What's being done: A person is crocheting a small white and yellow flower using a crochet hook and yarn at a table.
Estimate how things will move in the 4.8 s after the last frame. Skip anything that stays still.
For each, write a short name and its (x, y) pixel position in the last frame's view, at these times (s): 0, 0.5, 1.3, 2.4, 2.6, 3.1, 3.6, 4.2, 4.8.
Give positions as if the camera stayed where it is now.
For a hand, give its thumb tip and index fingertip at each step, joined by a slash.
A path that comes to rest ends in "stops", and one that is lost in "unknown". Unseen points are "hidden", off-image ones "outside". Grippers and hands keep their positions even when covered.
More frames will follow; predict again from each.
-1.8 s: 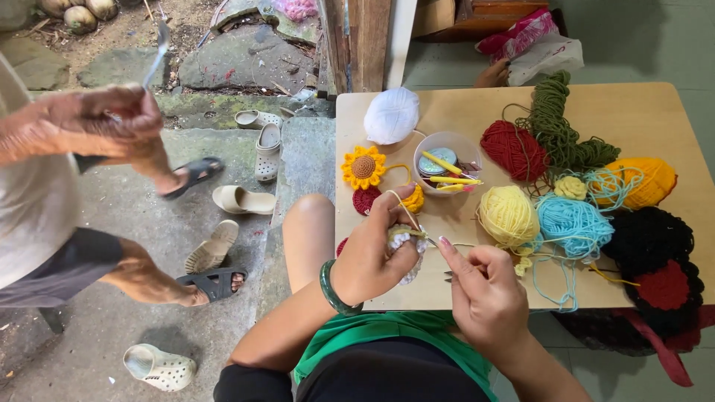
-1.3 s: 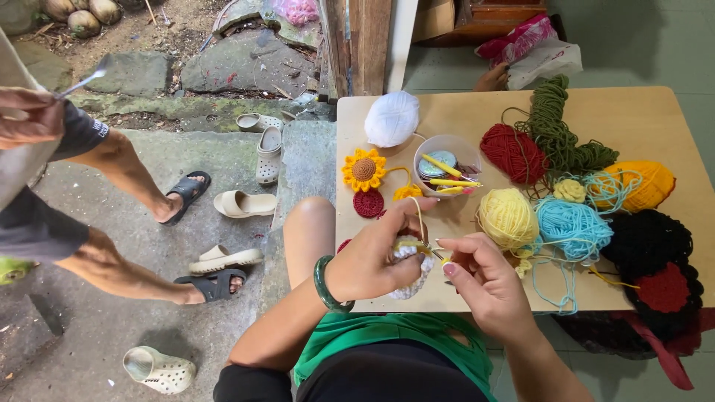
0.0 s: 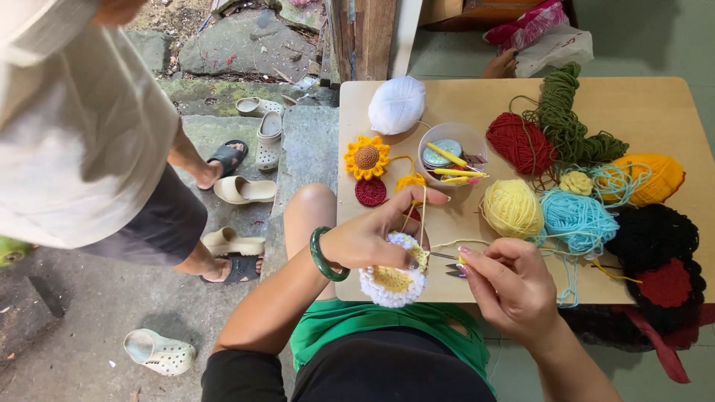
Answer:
white and yellow crochet flower: (393, 274) (391, 282) (421, 275) (418, 248) (412, 240) (411, 250) stops
yellow-handled crochet hook: (460, 260) (462, 270) (454, 262) hidden hidden (425, 222) (417, 228) (414, 230) hidden
left hand: (409, 263)/(444, 203) (416, 257)/(456, 220) (422, 255)/(440, 220) (426, 245)/(408, 221) (425, 244)/(407, 226) (409, 226)/(397, 191) (394, 232)/(392, 196) (399, 231)/(390, 207) (398, 236)/(389, 224)
right hand: (470, 265)/(467, 249) (469, 276)/(463, 262) (456, 271)/(443, 247) (453, 263)/(442, 243) (450, 260)/(438, 239) (448, 252)/(432, 227) (438, 254)/(425, 228) (452, 262)/(425, 239) (448, 267)/(424, 241)

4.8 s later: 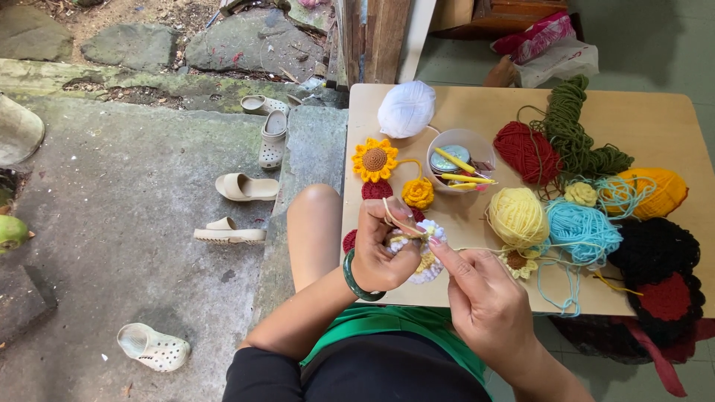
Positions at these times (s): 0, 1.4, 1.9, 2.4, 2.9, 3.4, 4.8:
white and yellow crochet flower: (419, 252) (417, 229) (420, 227) (419, 233) (421, 235) (418, 232) (421, 223)
left hand: (410, 238)/(403, 225) (420, 233)/(401, 222) (422, 236)/(400, 222) (420, 242)/(398, 212) (420, 244)/(399, 216) (421, 242)/(410, 225) (454, 268)/(472, 290)
right hand: (458, 270)/(435, 243) (437, 252)/(431, 228) (440, 247)/(436, 231) (442, 254)/(439, 238) (442, 256)/(441, 238) (437, 259)/(433, 237) (443, 253)/(444, 242)

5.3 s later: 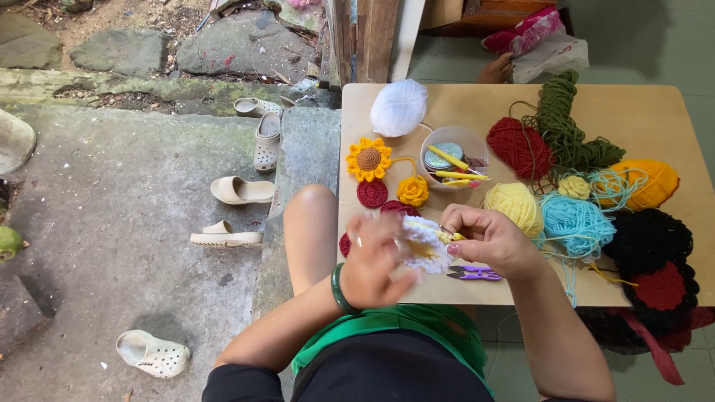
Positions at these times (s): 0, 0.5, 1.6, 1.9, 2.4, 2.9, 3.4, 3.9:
white and yellow crochet flower: (426, 245) (412, 241) (407, 251) (403, 250) (402, 244) (406, 247) (409, 241) (412, 225)
yellow-handled crochet hook: (456, 237) (439, 223) (438, 249) (436, 253) (434, 246) (435, 239) (444, 228) (450, 221)
left hand: (418, 280)/(409, 255) (408, 236)/(406, 218) (425, 269)/(406, 216) (415, 266)/(400, 225) (417, 257)/(401, 237) (418, 264)/(413, 224) (413, 243)/(410, 206) (415, 247)/(399, 189)
right hand: (444, 248)/(450, 245) (424, 253)/(423, 222) (430, 255)/(423, 235) (426, 256)/(419, 251) (421, 255)/(418, 240) (423, 244)/(425, 238) (427, 248)/(419, 221) (434, 235)/(430, 210)

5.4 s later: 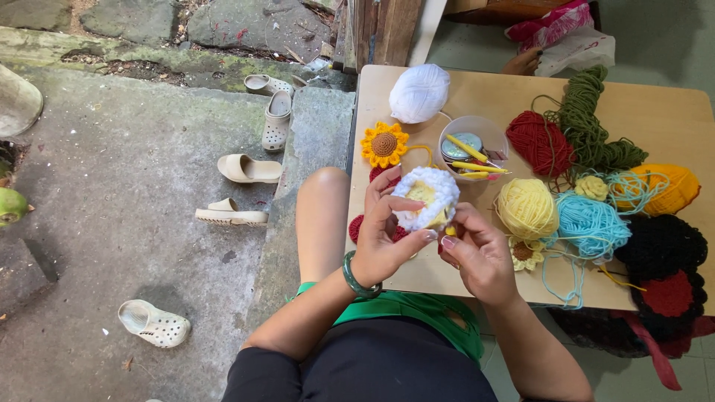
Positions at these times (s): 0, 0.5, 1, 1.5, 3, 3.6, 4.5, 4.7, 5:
white and yellow crochet flower: (425, 199) (422, 247) (417, 238) (416, 238) (418, 251) (421, 253) (423, 234) (425, 236) (423, 240)
yellow-handled crochet hook: (450, 231) (464, 245) (480, 234) (476, 265) (592, 275) (645, 279) (552, 275) (473, 288) (456, 285)
left hand: (433, 233)/(420, 206) (426, 248)/(430, 217) (419, 237)/(422, 218) (414, 236)/(412, 224) (405, 242)/(412, 245) (406, 246)/(414, 245) (409, 244)/(416, 247) (410, 245)/(418, 246) (415, 247)/(420, 243)
right hand: (446, 239)/(437, 226) (451, 247)/(438, 235) (468, 233)/(470, 216) (446, 239)/(444, 238) (543, 244)/(558, 250) (595, 241)/(609, 254) (536, 230)/(540, 239) (450, 257)/(446, 245) (440, 248)/(440, 239)

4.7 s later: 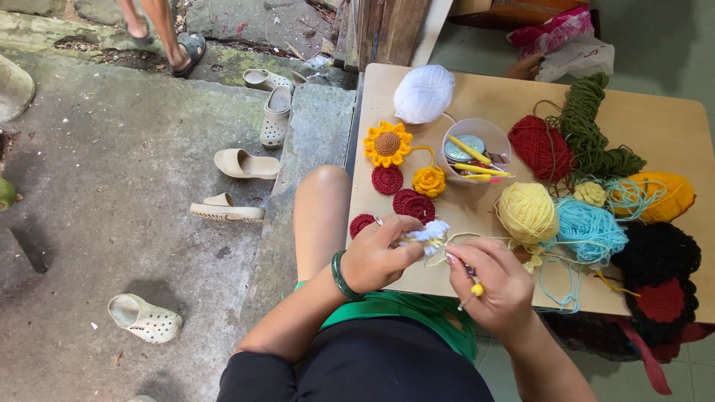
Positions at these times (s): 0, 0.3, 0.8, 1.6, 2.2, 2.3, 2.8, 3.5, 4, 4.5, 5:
white and yellow crochet flower: (429, 237) (427, 241) (416, 253) (410, 263) (414, 261) (413, 262) (400, 257) (399, 252) (415, 251) (423, 247) (429, 240)
yellow-handled crochet hook: (477, 290) (460, 286) (473, 281) (482, 291) (470, 290) (458, 292) (459, 247) (465, 250) (474, 268) (466, 285) (457, 286)
left hand: (414, 245)/(421, 246) (418, 247)/(424, 244) (421, 251)/(412, 238) (413, 259)/(413, 237) (414, 256)/(418, 250) (413, 254)/(418, 250) (413, 247)/(423, 225) (409, 232)/(425, 214) (423, 246)/(427, 240) (422, 247)/(429, 256) (429, 250)/(414, 253)
right hand: (455, 259)/(451, 246) (445, 249)/(445, 240) (444, 260)/(447, 247) (448, 268)/(445, 257) (444, 262)/(439, 251) (441, 261)/(439, 251) (433, 236)/(431, 240) (435, 232)/(423, 230) (448, 245)/(444, 237) stops

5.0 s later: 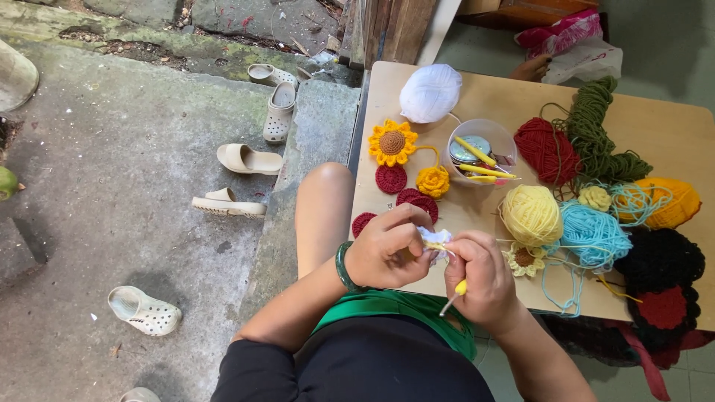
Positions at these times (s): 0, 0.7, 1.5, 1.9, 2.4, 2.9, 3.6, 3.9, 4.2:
white and yellow crochet flower: (433, 242) (426, 225) (419, 242) (420, 243) (423, 247) (424, 235) (434, 248) (439, 244) (439, 263)
yellow-handled crochet hook: (460, 289) (477, 271) (452, 248) (451, 247) (453, 249) (455, 247) (457, 252) (457, 248) (457, 257)
left hand: (433, 252)/(418, 255) (430, 229)/(431, 213) (419, 220)/(431, 208) (422, 221)/(432, 210) (423, 227)/(436, 214) (429, 235)/(438, 209) (428, 235)/(445, 218) (412, 219)/(424, 204) (435, 239)/(455, 228)
right hand: (453, 253)/(447, 241) (453, 244)/(464, 221) (447, 258)/(445, 217) (444, 255)/(441, 217) (446, 253)/(442, 218) (449, 252)/(444, 228) (456, 261)/(450, 243) (460, 260)/(453, 241) (461, 267)/(457, 248)

